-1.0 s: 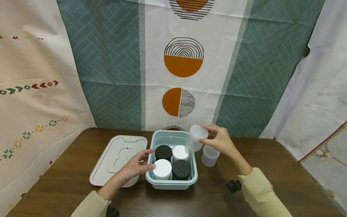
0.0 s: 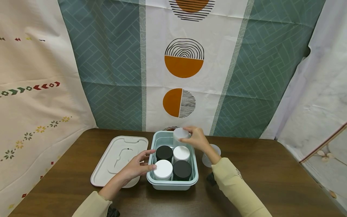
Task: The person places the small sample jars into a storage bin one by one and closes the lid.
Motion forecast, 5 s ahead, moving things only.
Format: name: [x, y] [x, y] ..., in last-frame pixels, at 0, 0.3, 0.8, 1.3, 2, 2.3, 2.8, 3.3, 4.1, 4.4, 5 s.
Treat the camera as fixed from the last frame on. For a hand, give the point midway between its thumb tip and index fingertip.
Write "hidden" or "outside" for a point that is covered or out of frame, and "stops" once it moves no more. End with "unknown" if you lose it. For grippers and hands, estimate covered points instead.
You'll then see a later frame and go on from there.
translucent plastic jar: [211, 156] [211, 156] [211, 156] [211, 156] [211, 156] [211, 156] [211, 156] [211, 155] [209, 151] [207, 143] [194, 132]
right hand: [180, 134] [179, 137] [178, 139] [179, 140] [191, 137] [199, 137] [210, 145] [211, 151] [209, 147] [207, 138] [195, 127]

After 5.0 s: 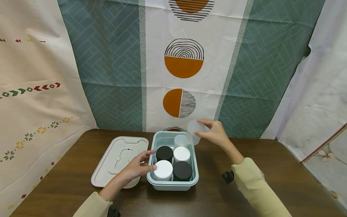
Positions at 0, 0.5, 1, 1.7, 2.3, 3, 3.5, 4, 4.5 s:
translucent plastic jar: [194, 132] [180, 129] [170, 131] [167, 139] [165, 140] stops
left hand: [155, 158] [155, 159] [155, 158] [155, 158] [154, 158] [154, 158] [151, 155] [137, 148] [120, 144]
right hand: [195, 127] [181, 125] [170, 128] [164, 137] [163, 138] [165, 141] [166, 141] [161, 149] [142, 166]

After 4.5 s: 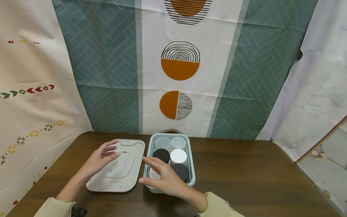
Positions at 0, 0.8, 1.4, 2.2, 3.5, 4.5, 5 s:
white storage bin lid: [117, 164] [117, 164] [114, 167] [115, 154] [164, 140] [168, 134] [169, 143]
left hand: [116, 147] [105, 156] [96, 162] [95, 151] [139, 134] [140, 137] [142, 145]
right hand: [139, 169] [120, 184] [121, 186] [139, 166] [188, 146] [198, 137] [194, 137]

